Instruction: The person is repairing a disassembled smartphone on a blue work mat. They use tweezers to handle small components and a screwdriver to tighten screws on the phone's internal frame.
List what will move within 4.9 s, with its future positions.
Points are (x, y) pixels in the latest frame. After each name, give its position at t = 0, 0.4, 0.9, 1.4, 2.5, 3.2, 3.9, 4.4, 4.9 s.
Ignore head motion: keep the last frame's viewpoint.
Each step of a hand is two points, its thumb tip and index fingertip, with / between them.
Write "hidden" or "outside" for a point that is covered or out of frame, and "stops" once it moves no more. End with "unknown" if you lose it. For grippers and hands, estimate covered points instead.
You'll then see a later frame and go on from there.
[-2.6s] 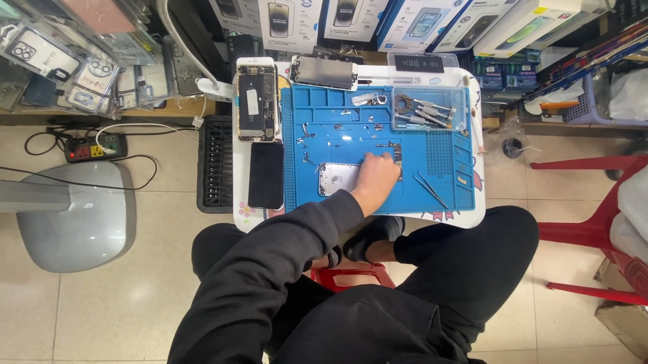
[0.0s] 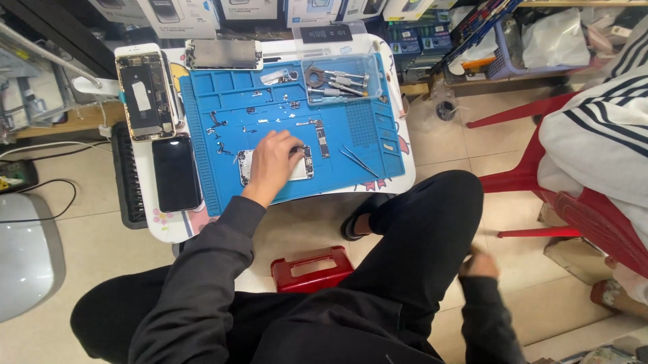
metal tweezers: (359, 162) (359, 162) (353, 159) (350, 154) (325, 152) (326, 154) (317, 159) stops
right hand: (475, 239)/(475, 235) (364, 140)/(365, 134) (354, 164)/(361, 158) (347, 158)/(350, 150) (319, 150)/(319, 149) (316, 152)/(318, 149) (310, 156)/(311, 155) stops

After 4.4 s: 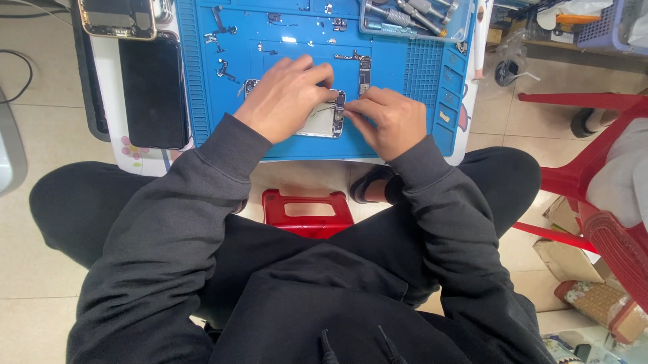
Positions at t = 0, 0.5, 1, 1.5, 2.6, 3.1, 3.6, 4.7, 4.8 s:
left hand: (315, 97)/(334, 93) (317, 99)/(333, 93) (328, 96)/(334, 94) (334, 104)/(332, 94) (333, 95)/(333, 95) stops

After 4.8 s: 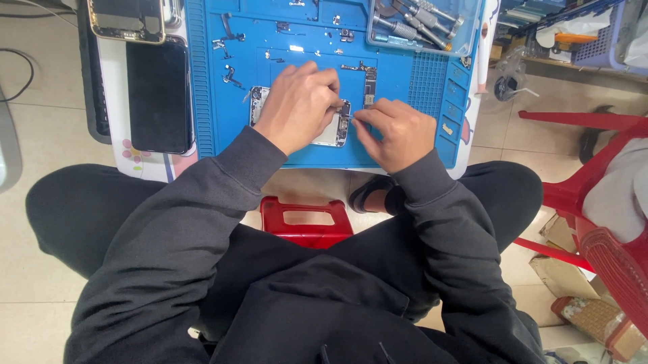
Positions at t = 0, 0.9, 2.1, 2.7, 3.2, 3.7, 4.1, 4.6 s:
left hand: (337, 105)/(340, 107) (335, 107)/(340, 108) (334, 108)/(330, 114) stops

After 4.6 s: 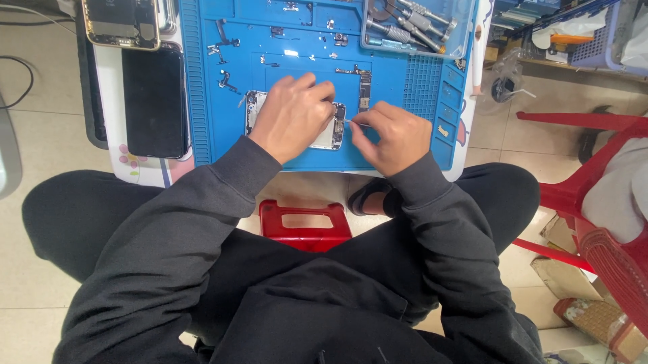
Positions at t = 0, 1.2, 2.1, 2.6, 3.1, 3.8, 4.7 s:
metal tweezers: (358, 123) (352, 121) (439, 104) (434, 117) (411, 101) (406, 101) (380, 113)
left hand: (328, 110)/(321, 117) (332, 112)/(331, 107) (332, 114)/(334, 106) (333, 114)/(332, 114) stops
right hand: (350, 120)/(356, 124) (349, 120)/(354, 121) (444, 101)/(438, 90) (425, 107)/(415, 104) (399, 93)/(397, 92) (396, 92)/(393, 92) (362, 110)/(356, 110)

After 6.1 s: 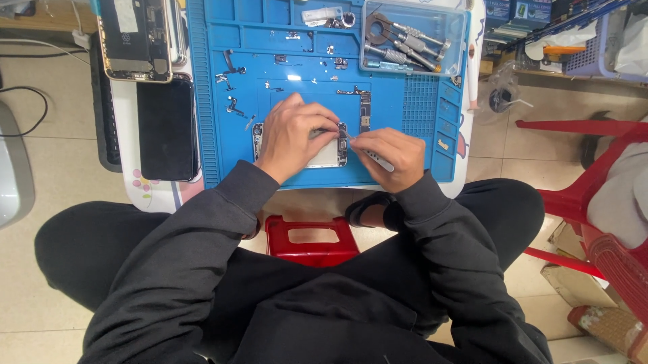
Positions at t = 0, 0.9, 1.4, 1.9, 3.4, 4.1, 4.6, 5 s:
metal tweezers: (371, 154) (370, 156) (384, 142) (374, 149) (372, 147) (371, 146) (370, 145) (430, 147)
right hand: (356, 144)/(349, 145) (356, 145)/(349, 146) (368, 138)/(367, 138) (358, 143)/(355, 142) (357, 140)/(354, 141) (356, 140)/(354, 140) (356, 140)/(354, 141) (412, 141)/(409, 138)

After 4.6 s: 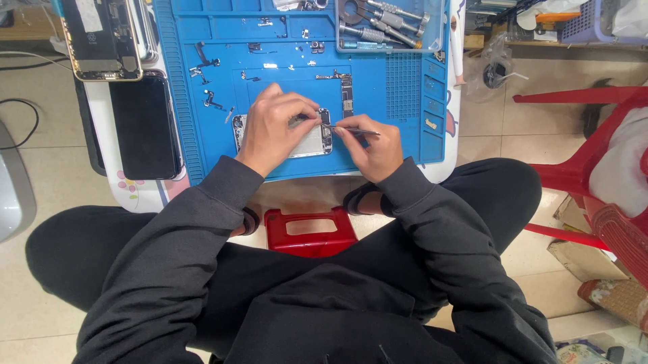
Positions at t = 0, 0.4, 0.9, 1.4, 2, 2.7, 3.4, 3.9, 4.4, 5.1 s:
metal tweezers: (352, 129) (414, 126) (387, 142) (384, 141) (384, 141) hidden hidden hidden hidden hidden
silver precision screwdriver: (395, 21) (395, 21) (395, 21) (395, 21) (404, 16) (368, 112) (348, 126) (347, 125) (343, 124) (320, 111)
right hand: (339, 126)/(337, 126) (396, 122)/(392, 119) (393, 144)/(386, 141) (427, 37)/(419, 35) (423, 22)/(426, 17) (357, 109)/(360, 108) (340, 123)/(342, 120) (340, 122)/(342, 119) (331, 124)/(335, 121) (328, 106)/(323, 105)

